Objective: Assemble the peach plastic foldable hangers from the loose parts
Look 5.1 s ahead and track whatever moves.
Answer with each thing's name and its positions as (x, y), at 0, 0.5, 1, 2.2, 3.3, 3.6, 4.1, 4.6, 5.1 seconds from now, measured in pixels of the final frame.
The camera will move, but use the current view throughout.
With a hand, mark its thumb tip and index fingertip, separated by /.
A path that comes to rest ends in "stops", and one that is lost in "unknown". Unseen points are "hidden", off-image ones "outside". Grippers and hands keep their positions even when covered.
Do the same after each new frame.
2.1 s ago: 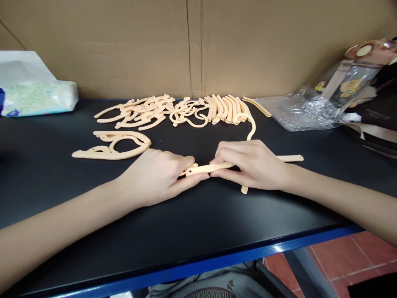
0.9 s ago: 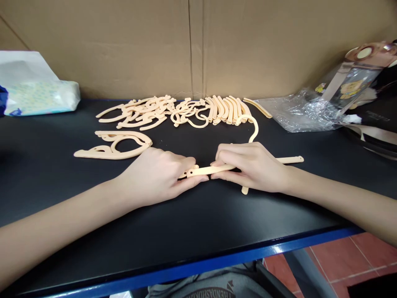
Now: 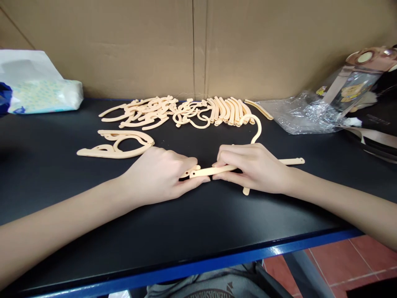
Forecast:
peach folding hanger body with hook: (241, 166) (241, 165) (241, 164) (241, 163) (240, 164) (241, 162) stops
peach hanger arm extension: (184, 175) (186, 173) (187, 172) (185, 173) (185, 174) (186, 172) (185, 166) stops
left hand: (205, 177)/(179, 180) (205, 176)/(179, 180) (206, 175)/(179, 180) (205, 175)/(181, 180) (203, 177)/(181, 179) (203, 174)/(184, 177) (200, 167)/(185, 171) (202, 167)/(183, 172) (202, 169)/(182, 173)

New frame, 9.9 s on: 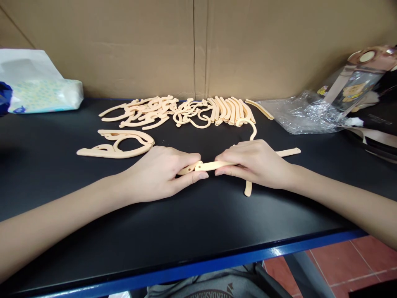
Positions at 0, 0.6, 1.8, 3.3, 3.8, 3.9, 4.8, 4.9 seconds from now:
peach hanger arm extension: (185, 170) (190, 170) (194, 169) (192, 171) (189, 173) (189, 174) stops

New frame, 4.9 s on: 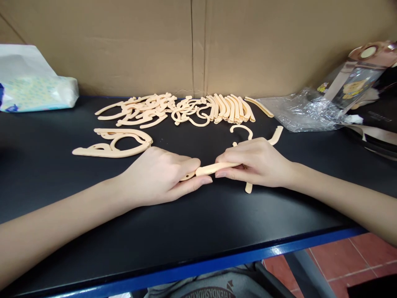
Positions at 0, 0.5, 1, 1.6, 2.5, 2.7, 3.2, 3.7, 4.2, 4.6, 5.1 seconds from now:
peach folding hanger body with hook: (242, 161) (252, 139) (252, 128) (246, 129) (239, 147) (236, 151) (226, 171) (217, 174) (214, 170) stops
peach hanger arm extension: (187, 176) (186, 180) (192, 164) (199, 155) (192, 164) (195, 168) (192, 152) (189, 138) stops
peach hanger arm extension: (249, 185) (249, 185) (249, 185) (249, 185) (249, 185) (249, 185) (249, 185) (235, 178) (230, 177) stops
left hand: (206, 181)/(181, 182) (179, 181)/(184, 188) (184, 163)/(202, 165) (207, 169)/(217, 165) (200, 170)/(211, 162) (208, 172)/(214, 167) (189, 162)/(211, 166) (199, 166)/(212, 161) (203, 168)/(210, 163) (205, 171)/(206, 164) (204, 172)/(203, 167)
right hand: (218, 175)/(221, 170) (253, 168)/(236, 143) (252, 148)/(241, 129) (233, 140)/(242, 130) (225, 158)/(230, 152) (223, 164)/(229, 155) (221, 166)/(220, 160) (221, 167)/(216, 168) (221, 170)/(215, 168) (221, 172)/(216, 170) (221, 172)/(215, 167)

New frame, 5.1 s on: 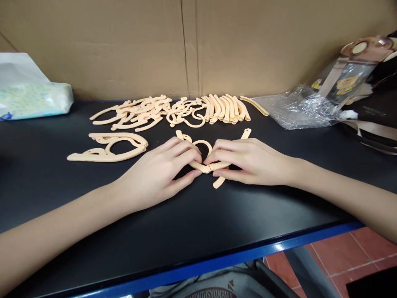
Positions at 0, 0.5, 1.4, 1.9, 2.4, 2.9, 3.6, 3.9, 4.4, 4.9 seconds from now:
peach hanger arm extension: (182, 137) (182, 138) (181, 138) (181, 137) (181, 137) (181, 137) (180, 137) (172, 140) (172, 147) (139, 166)
peach hanger arm extension: (222, 178) (222, 178) (222, 178) (222, 178) (222, 178) (222, 178) (222, 178) (222, 178) (222, 178) (225, 166)
left hand: (199, 173)/(199, 168) (199, 172)/(199, 168) (198, 172)/(199, 166) (198, 172)/(200, 166) (198, 173)/(200, 167) (199, 172)/(199, 166) (198, 170)/(198, 167) (199, 172)/(198, 170) (202, 179)/(201, 179) (201, 181)/(193, 184)

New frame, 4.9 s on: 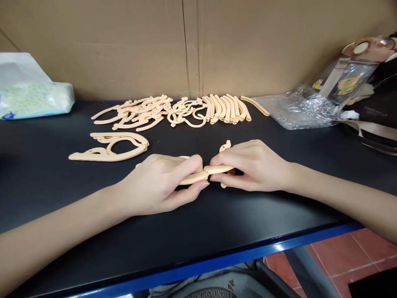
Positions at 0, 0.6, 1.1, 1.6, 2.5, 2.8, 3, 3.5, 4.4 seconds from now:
peach folding hanger body with hook: (207, 172) (206, 175) (205, 173) (205, 175) (205, 193) (205, 194) (206, 204) (205, 174) (204, 166)
peach hanger arm extension: (140, 166) (141, 166) (141, 167) (143, 165) (149, 165) (147, 167) (148, 166) (132, 164) (139, 150)
left hand: (202, 181)/(194, 184) (206, 184)/(188, 188) (205, 182)/(195, 176) (204, 183)/(196, 176) (201, 200)/(199, 193) (200, 202)/(198, 195) (198, 209)/(186, 213) (206, 182)/(188, 187) (204, 174)/(197, 165)
right hand: (215, 176)/(217, 172) (214, 179)/(224, 176) (213, 175)/(221, 174) (212, 177)/(222, 173) (216, 190)/(227, 185) (221, 189)/(227, 187) (222, 203)/(228, 191) (212, 179)/(226, 174) (213, 173)/(220, 165)

